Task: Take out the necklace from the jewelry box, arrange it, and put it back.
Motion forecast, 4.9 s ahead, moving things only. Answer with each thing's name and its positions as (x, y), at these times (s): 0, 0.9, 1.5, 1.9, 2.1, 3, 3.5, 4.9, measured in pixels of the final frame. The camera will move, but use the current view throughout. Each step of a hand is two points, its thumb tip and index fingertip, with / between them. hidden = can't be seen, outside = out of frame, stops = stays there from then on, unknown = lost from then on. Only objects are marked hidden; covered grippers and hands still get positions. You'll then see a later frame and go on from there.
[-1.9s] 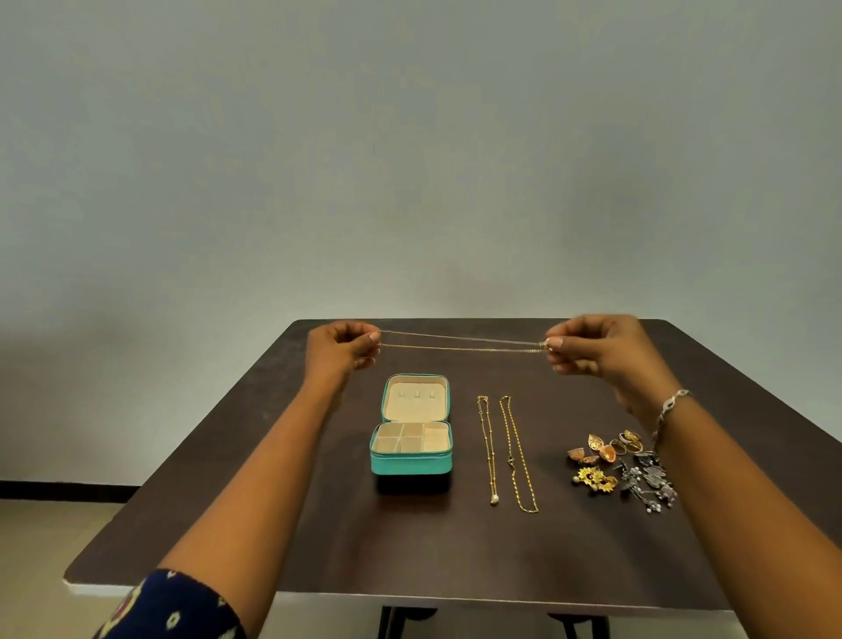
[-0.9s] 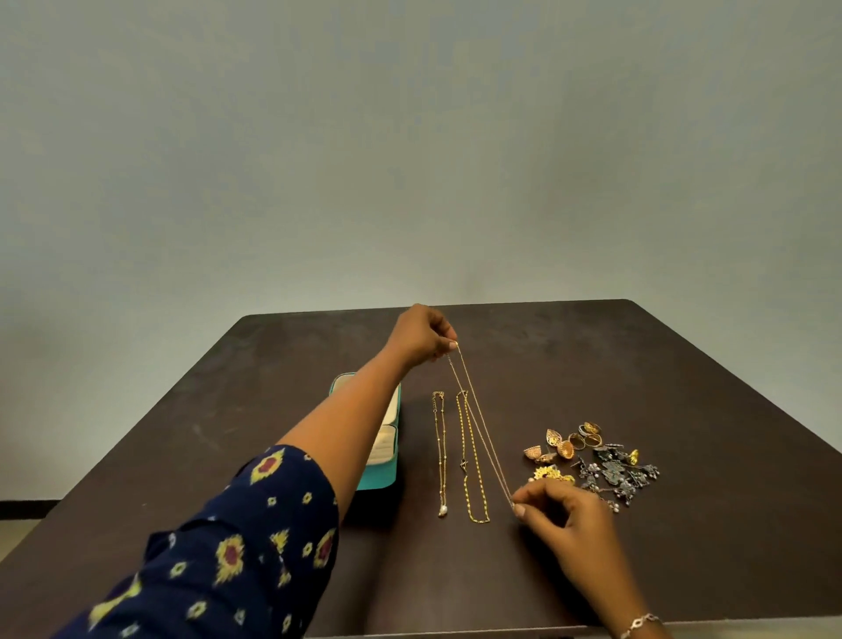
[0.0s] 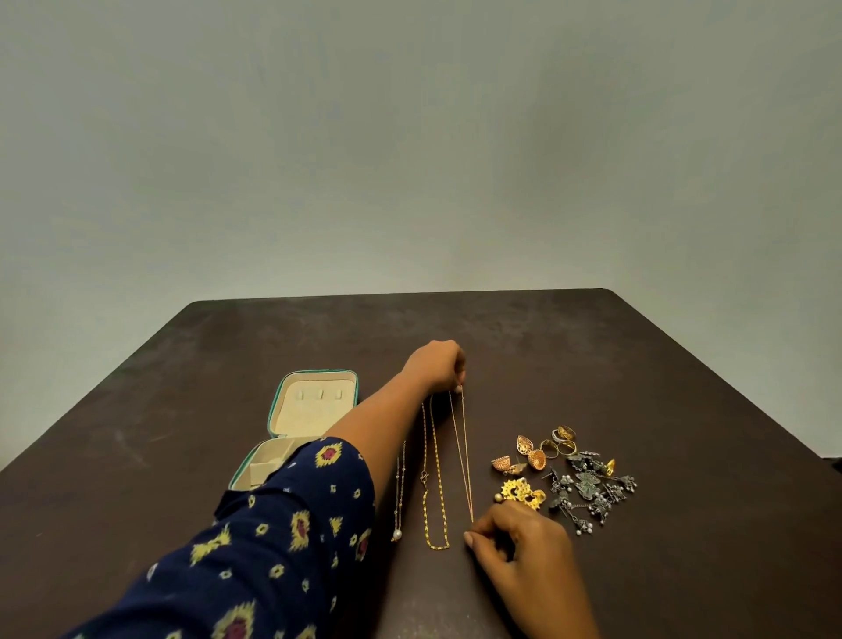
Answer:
twisted gold chain necklace: (433, 474) (433, 474) (433, 474) (433, 474) (433, 474) (433, 460) (427, 448) (411, 427)
left hand: (455, 386)/(458, 383) (426, 365)/(417, 352) (332, 384)/(324, 376) (374, 387)/(374, 376) (399, 377)/(399, 369) (423, 381)/(424, 380) (418, 358)/(427, 360) (434, 386)/(425, 371)
right hand: (462, 534)/(467, 546) (469, 538)/(476, 547) (424, 545)/(429, 540) (430, 551)/(438, 543) (434, 553)/(442, 543) (427, 562)/(431, 528) (411, 527)/(419, 539) (423, 434)/(429, 372)

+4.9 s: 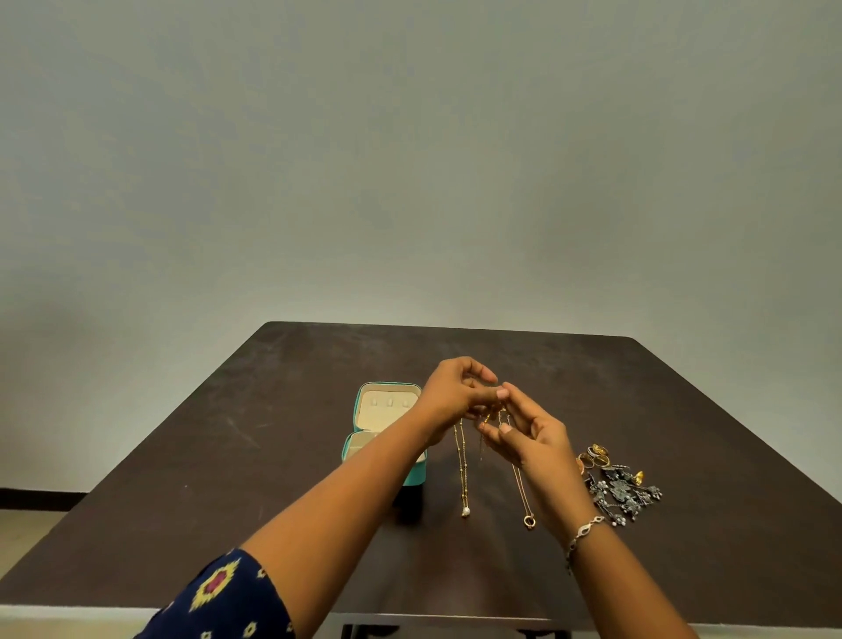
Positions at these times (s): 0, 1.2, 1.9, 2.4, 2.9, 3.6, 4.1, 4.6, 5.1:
twisted gold chain necklace: (487, 422) (463, 396) (415, 367) (389, 376) (384, 386) (371, 394) (373, 405) (377, 411) (378, 411)
left hand: (504, 392)/(497, 381) (436, 359)/(440, 353) (383, 388)/(388, 380) (362, 400)/(355, 407) (357, 417)/(369, 403) (359, 411)/(365, 393) stops
right hand: (496, 427)/(499, 382) (486, 425)/(493, 404) (428, 346)/(427, 338) (399, 345)/(392, 341) (385, 358)/(373, 352) (371, 359)/(359, 360) (376, 367)/(361, 369) (374, 408)/(369, 386) (375, 396)/(372, 379)

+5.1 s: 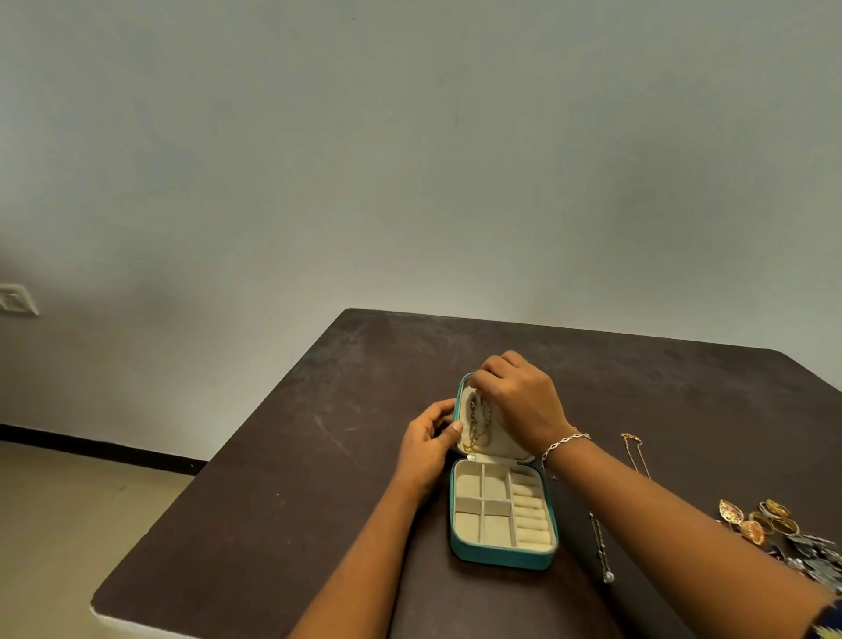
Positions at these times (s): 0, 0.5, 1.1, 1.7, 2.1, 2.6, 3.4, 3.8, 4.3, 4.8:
teal jewelry box: (499, 473) (501, 472) (503, 474) (514, 478) (535, 476) stops
beaded gold necklace with pearl pendant: (599, 540) (599, 540) (599, 540) (599, 540) (599, 540) (599, 540) (606, 498) (630, 478) (642, 468) (703, 511)
left hand: (460, 425)/(471, 403) (460, 425)/(468, 402) (458, 425)/(458, 402) (454, 423)/(452, 403) (452, 410)/(449, 398) (576, 403)/(581, 401) (566, 413)/(560, 413) (570, 384)/(574, 393) (557, 371)/(567, 375) (622, 410)/(642, 408)
right hand: (479, 408)/(478, 389) (486, 380)/(481, 379) (578, 457)/(576, 451) (615, 580)/(603, 570) (611, 584)/(602, 579) (616, 579)/(606, 575) (608, 571)/(612, 568) (638, 553)/(627, 551) (678, 512)/(676, 512) (713, 486)/(686, 447)

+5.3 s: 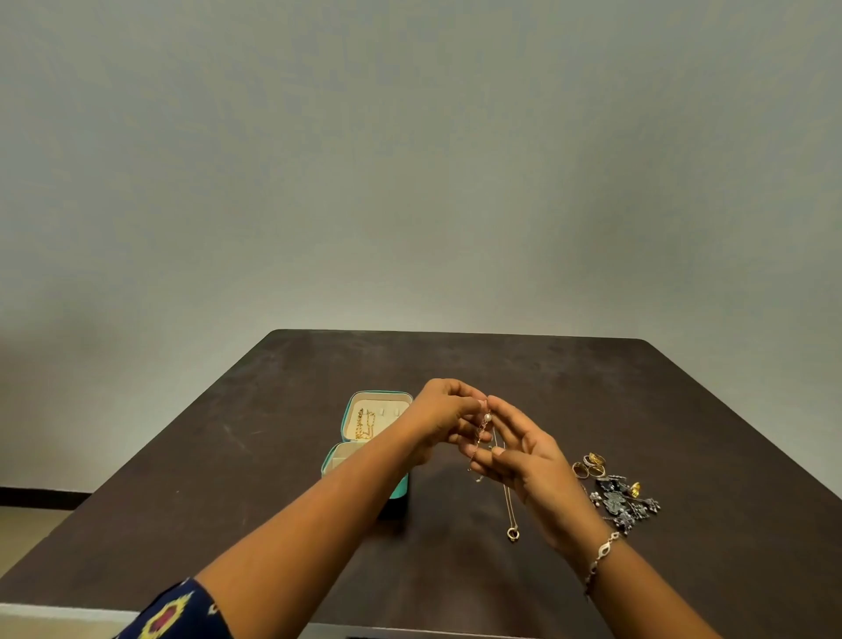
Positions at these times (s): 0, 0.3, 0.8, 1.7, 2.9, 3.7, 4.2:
beaded gold necklace with pearl pendant: (485, 439) (470, 459) (486, 455) (446, 451) (449, 407) (424, 373) (411, 387)
left hand: (480, 404)/(487, 402) (489, 422)/(489, 403) (487, 403)/(496, 389) (443, 415)/(450, 405) (415, 402)/(421, 391) (336, 401)/(335, 409) (348, 424)/(357, 425)
right hand: (485, 454)/(479, 397) (493, 457)/(473, 410) (482, 464)/(484, 431) (503, 419)/(500, 401) (473, 405)/(474, 406) (429, 341)/(432, 340) (408, 356)/(410, 355)

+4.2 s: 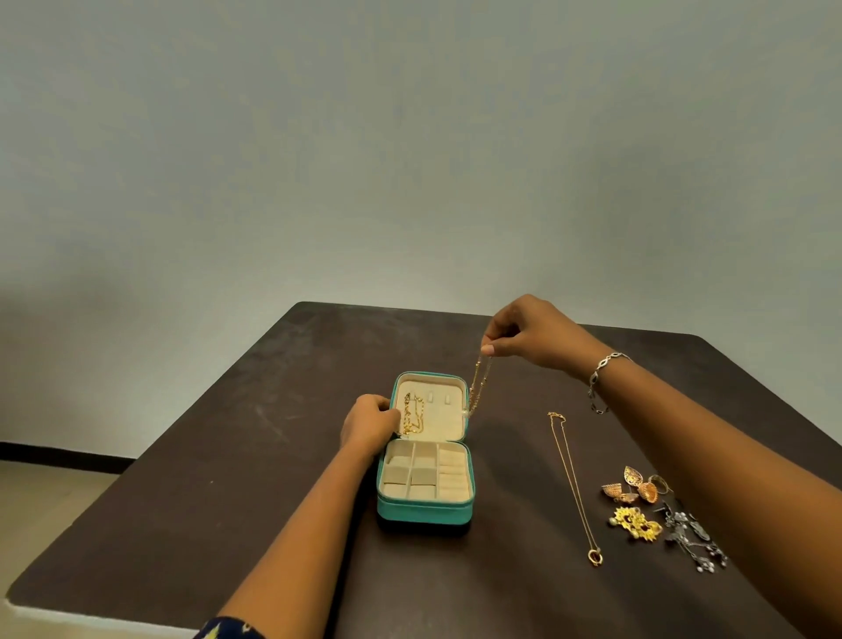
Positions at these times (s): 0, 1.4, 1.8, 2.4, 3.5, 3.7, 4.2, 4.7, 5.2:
beaded gold necklace with pearl pendant: (479, 383) (429, 409) (427, 409) (430, 420) stops
left hand: (394, 415)/(403, 417) (397, 400)/(405, 390) (398, 400)/(404, 389) (399, 402)/(401, 389) (479, 353)/(475, 343) (542, 387)/(537, 381) (554, 415)/(547, 404) (556, 411)/(555, 410) (546, 393)/(554, 399)
right hand: (478, 348)/(480, 347) (435, 410)/(441, 387) (432, 394)/(432, 373) (460, 376)/(458, 369) (605, 558)/(583, 545) (601, 553)/(583, 549) (587, 551)/(580, 544) (583, 549)/(577, 542) (585, 552)/(594, 548)

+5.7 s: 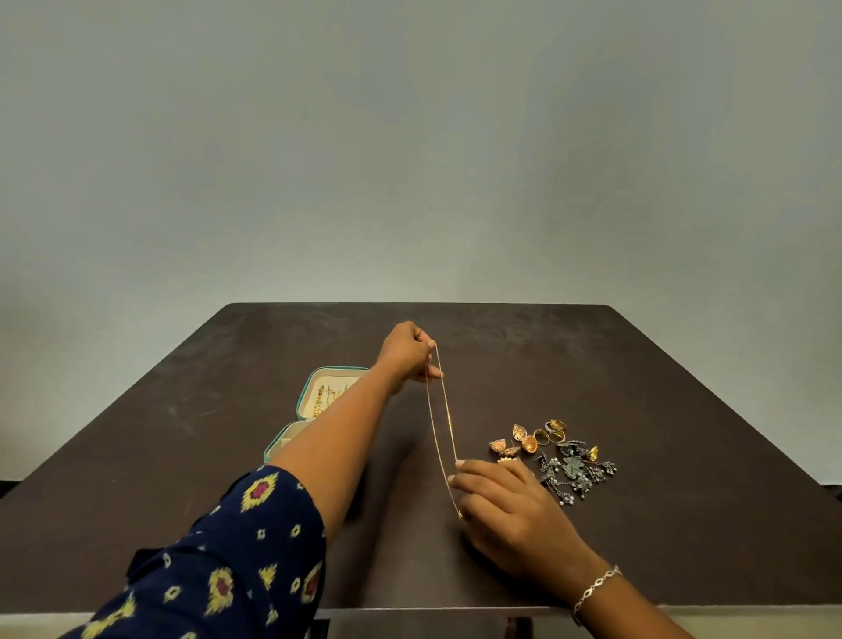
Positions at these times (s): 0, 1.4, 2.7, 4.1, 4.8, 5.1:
teal jewelry box: (313, 416) (313, 416) (313, 416) (313, 416) (334, 431) (331, 432)
thin gold necklace with ring pendant: (443, 428) (481, 431) (487, 424) (387, 382) (357, 363) (337, 357)
left hand: (424, 342)/(428, 345) (467, 378)/(480, 378) (464, 369)/(476, 366) (296, 367)/(301, 366) (308, 400)/(310, 400) (310, 390)/(311, 385)
right hand: (459, 507)/(457, 503) (506, 439)/(490, 382) (512, 442)/(520, 405) (430, 343)/(419, 340) (395, 325)/(381, 324) (378, 323)/(366, 320)

